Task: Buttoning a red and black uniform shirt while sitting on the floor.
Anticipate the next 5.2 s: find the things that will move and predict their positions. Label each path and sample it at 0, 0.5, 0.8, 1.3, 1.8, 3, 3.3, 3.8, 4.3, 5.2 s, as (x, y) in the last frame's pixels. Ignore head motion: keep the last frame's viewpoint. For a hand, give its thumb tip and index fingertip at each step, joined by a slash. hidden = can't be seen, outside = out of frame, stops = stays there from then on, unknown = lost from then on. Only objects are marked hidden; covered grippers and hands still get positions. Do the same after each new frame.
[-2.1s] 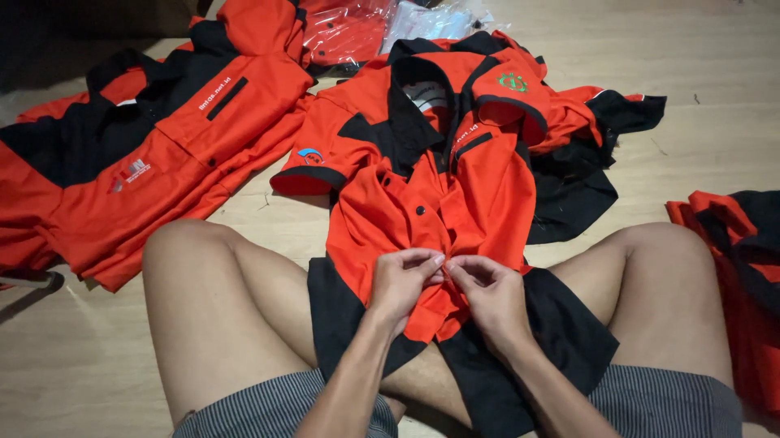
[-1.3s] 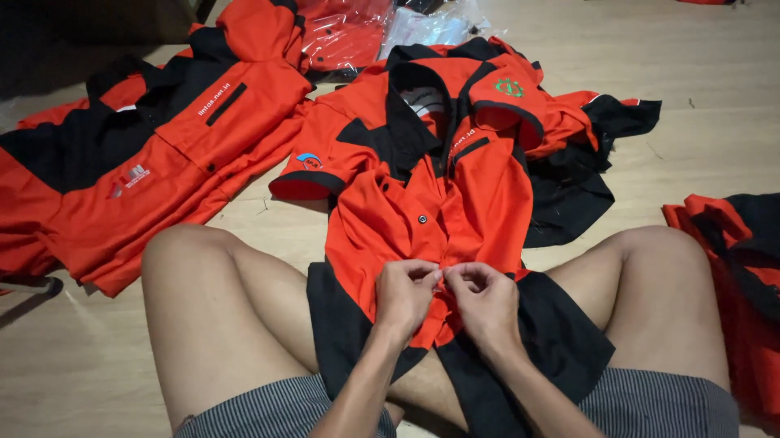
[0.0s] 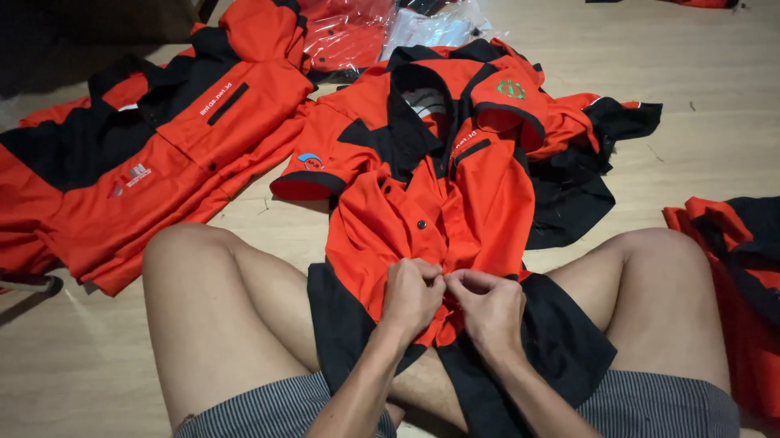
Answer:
left hand: (441, 277)/(443, 269) (454, 267)/(450, 273) (444, 262)/(449, 268) (447, 261)/(450, 267) (422, 314)/(411, 264) (421, 242)/(419, 245) (432, 249)/(429, 236) (432, 250)/(428, 238) (431, 253)/(430, 244) (427, 255)/(425, 247)
right hand: (446, 277)/(451, 271) (448, 271)/(458, 267) (439, 273)/(454, 265) (451, 272)/(454, 263) (448, 325)/(468, 312) (428, 248)/(428, 243) (437, 254)/(441, 245) (439, 254)/(441, 247) (439, 257)/(442, 251) (437, 253)/(432, 248)

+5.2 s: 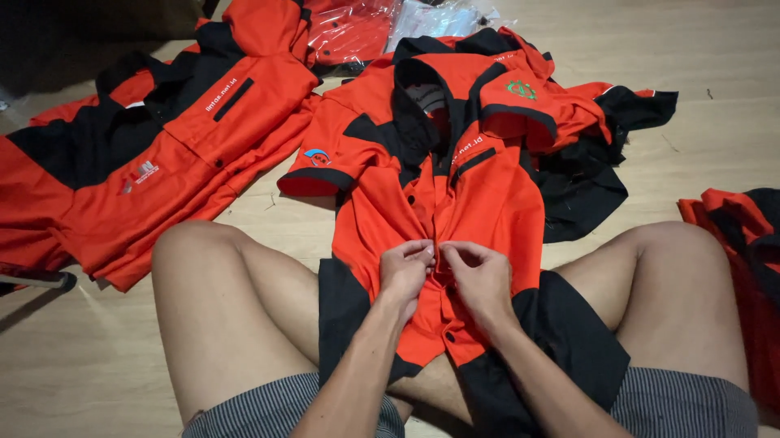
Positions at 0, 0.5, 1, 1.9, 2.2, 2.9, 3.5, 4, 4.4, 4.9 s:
left hand: (434, 250)/(432, 242) (437, 245)/(434, 239) (438, 243)/(437, 237) (439, 243)/(437, 237) (440, 245)/(437, 239) (449, 233)/(444, 237) (433, 239)/(427, 237) (443, 243)/(438, 237) (435, 249)/(438, 243) (432, 250)/(437, 245)

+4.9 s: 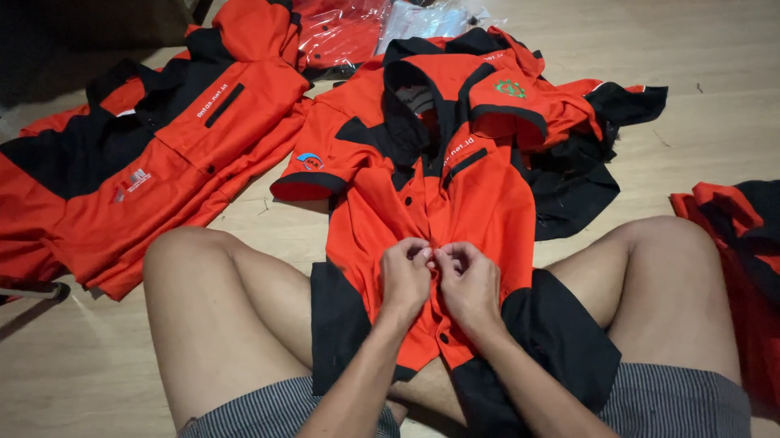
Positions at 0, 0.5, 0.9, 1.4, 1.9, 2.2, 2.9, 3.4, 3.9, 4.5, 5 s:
red and black short-sleeved uniform shirt: (431, 223) (432, 222) (432, 222) (430, 224) (429, 238) (426, 244) (429, 252) (430, 250) (430, 254) stops
left hand: (426, 251)/(431, 245) (427, 248)/(429, 246) (423, 251)/(427, 247) (425, 247)/(436, 244) (457, 312)/(415, 258) (437, 300)/(419, 274) (426, 237)/(422, 244) (427, 246)/(425, 252) (423, 246)/(425, 244) (426, 256)/(426, 249) (424, 257)/(424, 251)
right hand: (437, 253)/(437, 253) (443, 249)/(444, 254) (439, 252)/(440, 254) (435, 248)/(433, 245) (445, 328)/(466, 326) (417, 233)/(425, 224) (450, 256)/(454, 261) (439, 246)/(442, 244) (430, 251)/(434, 245) (431, 258)/(436, 251) (428, 260)/(431, 257)

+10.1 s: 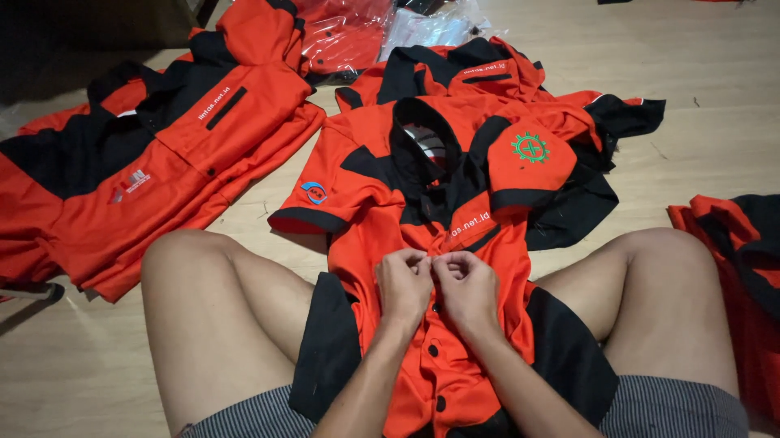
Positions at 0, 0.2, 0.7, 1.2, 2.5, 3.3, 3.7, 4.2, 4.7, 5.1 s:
red and black short-sleeved uniform shirt: (428, 263) (427, 264) (428, 262) (428, 265) (431, 279) stops
left hand: (429, 261)/(429, 256) (422, 259)/(426, 258) (424, 257)/(427, 253) (442, 282)/(416, 242) (430, 249)/(421, 245) (429, 229)/(427, 225) (425, 241)/(425, 239) (429, 243)/(430, 242) (430, 249)/(431, 248) (431, 250)/(430, 249)
right hand: (435, 264)/(437, 263) (431, 261)/(434, 262) (437, 259)/(432, 259) (443, 286)/(450, 256) (454, 246)/(457, 239) (436, 236)/(438, 228) (439, 248)/(444, 237) (429, 256)/(441, 243) (432, 258)/(437, 250) (430, 258)/(432, 248)

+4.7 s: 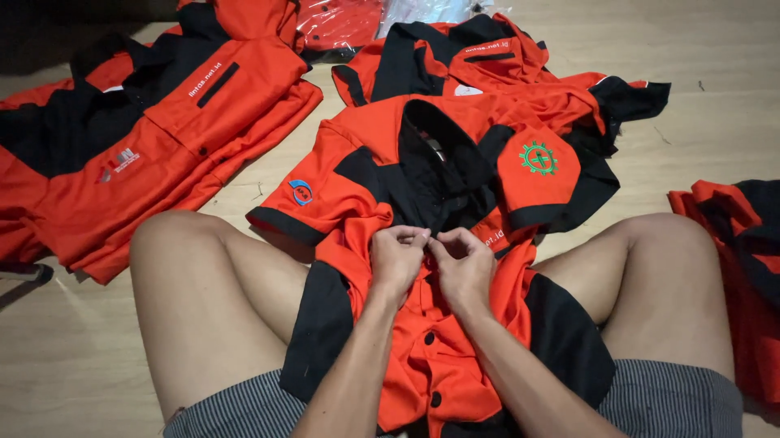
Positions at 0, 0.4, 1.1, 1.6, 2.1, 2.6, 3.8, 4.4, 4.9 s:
left hand: (428, 233)/(430, 232) (430, 234)/(428, 233) (429, 228)/(431, 228) (429, 231)/(430, 228) (447, 232)/(431, 229) (430, 223)/(429, 229) (421, 233)/(427, 234) (424, 230)/(426, 225) (427, 230)/(433, 228)

